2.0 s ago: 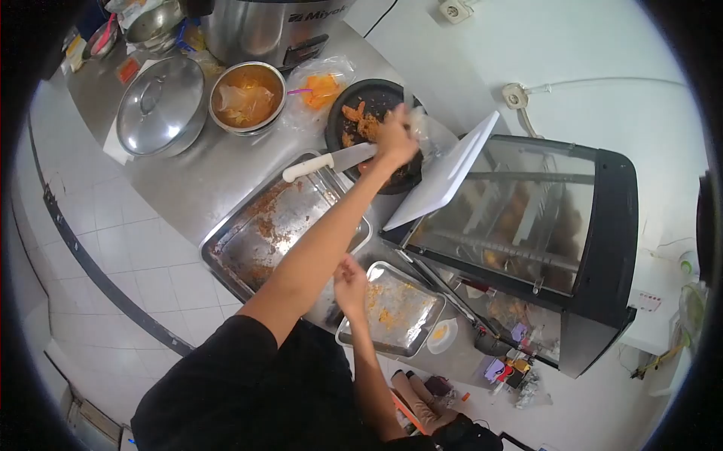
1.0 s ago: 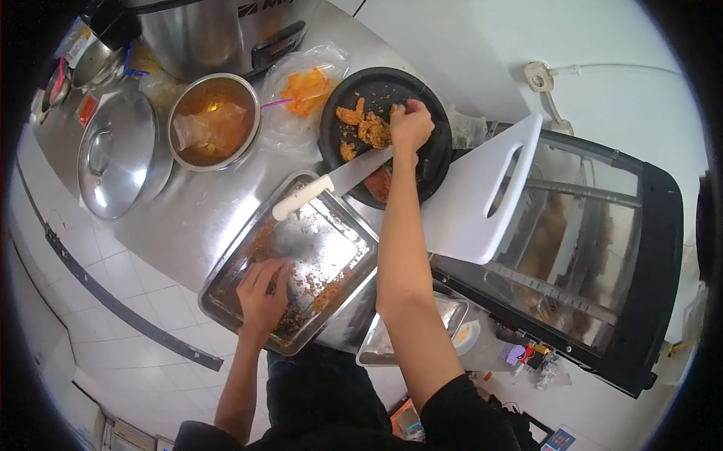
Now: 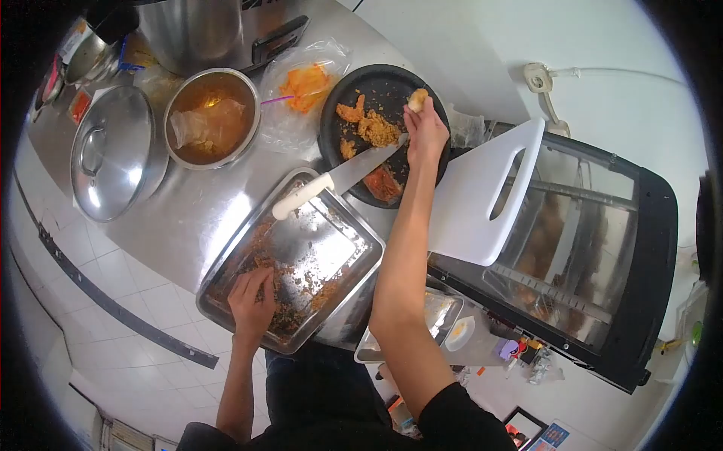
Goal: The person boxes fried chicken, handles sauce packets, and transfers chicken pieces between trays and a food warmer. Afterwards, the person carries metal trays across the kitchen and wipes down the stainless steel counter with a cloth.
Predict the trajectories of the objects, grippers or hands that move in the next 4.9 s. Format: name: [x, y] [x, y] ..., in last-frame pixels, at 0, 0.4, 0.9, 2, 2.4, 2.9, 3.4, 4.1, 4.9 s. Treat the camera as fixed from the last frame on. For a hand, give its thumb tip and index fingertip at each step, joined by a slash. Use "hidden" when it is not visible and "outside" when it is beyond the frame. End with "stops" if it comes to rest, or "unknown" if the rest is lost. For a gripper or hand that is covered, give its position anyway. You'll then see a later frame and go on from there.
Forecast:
small pale chicken piece: [418, 100] [379, 95] stops
left hand: [266, 273]/[267, 268] [279, 230]/[269, 210] [312, 228]/[299, 210] [390, 312]/[390, 302] [350, 333]/[348, 325] [353, 337]/[353, 328] [354, 337]/[356, 328] [372, 244]/[374, 229] [389, 200]/[399, 191]
right hand: [428, 95]/[415, 95] [372, 165]/[377, 162] [375, 204]/[380, 195] [512, 321]/[519, 329] [533, 331]/[535, 331] [530, 295]/[532, 289] [528, 303]/[529, 301] [439, 343]/[435, 340] [396, 214]/[389, 211]

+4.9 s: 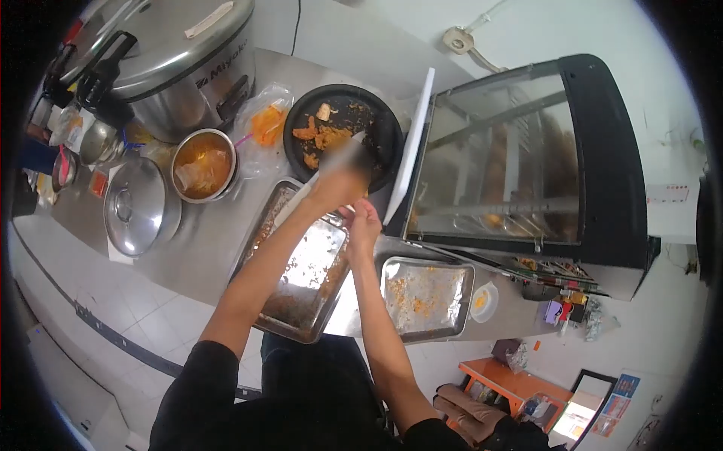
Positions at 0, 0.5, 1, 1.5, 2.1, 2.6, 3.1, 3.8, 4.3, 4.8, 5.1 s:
red sauce packet: [337, 171] [328, 165] [342, 170] [348, 165] [339, 170] [336, 174] [337, 175] [312, 129] [307, 139] stops
left hand: [352, 187]/[358, 178] [312, 153]/[314, 151] [330, 140]/[332, 141] [326, 152]/[326, 153] [326, 157]/[326, 155] [326, 152]/[327, 151] [328, 156]/[327, 155] [300, 131]/[301, 130] [274, 166]/[269, 162] [253, 263]/[242, 253] [248, 273]/[237, 271]
right hand: [356, 194]/[353, 195] [344, 166]/[350, 160] [330, 169]/[334, 160] [336, 167]/[339, 162] [337, 160]/[339, 157] [338, 156]/[340, 158] [343, 160]/[343, 165] [345, 160]/[347, 153] [329, 256]/[331, 242] outside [552, 310]/[554, 300]

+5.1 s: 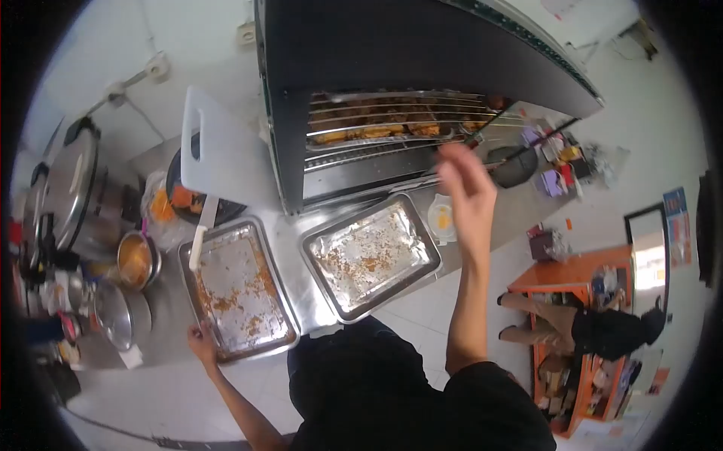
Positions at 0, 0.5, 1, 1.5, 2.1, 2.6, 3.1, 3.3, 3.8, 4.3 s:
large steel tray with crumbs: [237, 290] [257, 311] [266, 336] [272, 349] [267, 337] [261, 332] [234, 337] [221, 337] stops
food warmer sliding glass door: [520, 130] [489, 148] [424, 178] [370, 170] stops
left hand: [202, 318]/[198, 322] [249, 362]/[252, 364] [267, 388]/[268, 389] [282, 403]/[281, 402] [281, 390]/[281, 391] [278, 387]/[280, 389] [248, 393]/[250, 392] [228, 393]/[230, 394] [211, 394]/[214, 397] [216, 393]/[218, 396]
right hand: [446, 166]/[443, 153] [444, 146]/[447, 147] [348, 180]/[346, 169] [292, 362]/[281, 347] [258, 350]/[256, 345] [259, 326]/[251, 322] [239, 319]/[229, 320] [220, 328]/[208, 328] [188, 175]/[189, 167] [176, 170]/[171, 164]

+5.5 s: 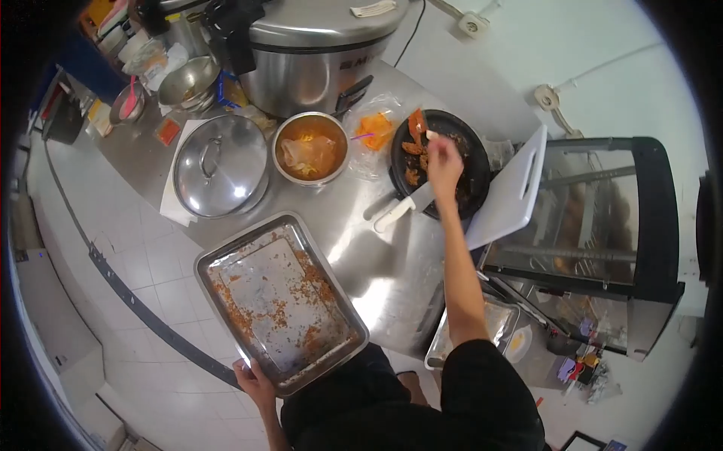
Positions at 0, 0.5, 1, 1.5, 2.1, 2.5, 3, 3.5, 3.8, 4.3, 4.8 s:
large steel tray with crumbs: [281, 302] [325, 323] [335, 334] [322, 328] [257, 329] [188, 360] [77, 260] [50, 177] [36, 165] hidden hidden
shiny steel tray with yellow crumbs: [471, 335] [471, 335] [454, 325] [445, 321] [351, 282] [222, 278] [109, 248] [73, 183] [54, 176] [38, 165] [35, 161]
left hand: [251, 357]/[251, 360] [250, 352]/[247, 352] [251, 351]/[246, 352] [253, 354]/[248, 355] [252, 358]/[245, 361] [230, 383]/[229, 389] [129, 307]/[127, 311] [80, 224]/[80, 227] [59, 206]/[60, 210] [42, 180]/[43, 184] [37, 177]/[36, 181]
right hand: [434, 141]/[435, 137] [488, 343]/[494, 337] [491, 343]/[497, 343] [496, 342]/[494, 342] [434, 294]/[431, 292] [289, 271]/[287, 268] [140, 241]/[144, 240] [90, 179]/[94, 179] [67, 169]/[70, 169] [50, 155]/[52, 157] [63, 142]/[67, 142]

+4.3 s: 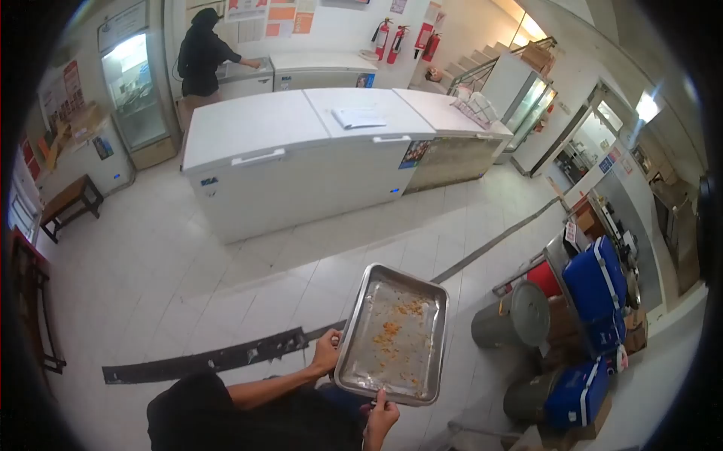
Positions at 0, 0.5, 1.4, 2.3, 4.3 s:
large steel tray with crumbs: [390, 336] [444, 246] [538, 197] [584, 231] [600, 305]
shiny steel tray with yellow crumbs: [392, 334] [450, 243] [542, 195] [586, 230] [601, 306]
left hand: [351, 339]/[343, 336] [429, 246]/[423, 240] [526, 186]/[525, 182] [584, 215]/[585, 215] [608, 250]/[609, 252]
right hand: [381, 389]/[372, 394] [465, 315]/[462, 323] [556, 214]/[553, 214] [577, 209]/[576, 213] [602, 242]/[600, 245]

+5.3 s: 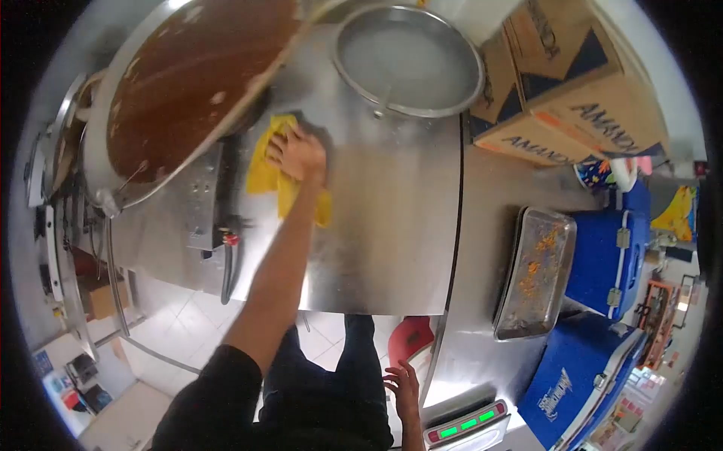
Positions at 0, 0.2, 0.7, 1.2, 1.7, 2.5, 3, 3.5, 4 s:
yellow cloth: [282, 169] [290, 124] [413, 189] [246, 170] [303, 249] [284, 336] [99, 327] [137, 228] [150, 223]
left hand: [302, 126]/[285, 121] [331, 99]/[318, 89] [451, 210]/[460, 197] [276, 164]/[267, 144] [346, 252]/[337, 233] [215, 377]/[221, 362] [81, 368]/[78, 353] [100, 271]/[92, 256] [149, 380]/[155, 383]
right hand: [402, 368]/[399, 359] [409, 367]/[402, 360] [409, 373]/[399, 365] [403, 375]/[396, 367] [408, 377]/[397, 370] [330, 405]/[329, 395] [272, 386]/[276, 376] [250, 370]/[260, 366] [172, 286]/[176, 285]

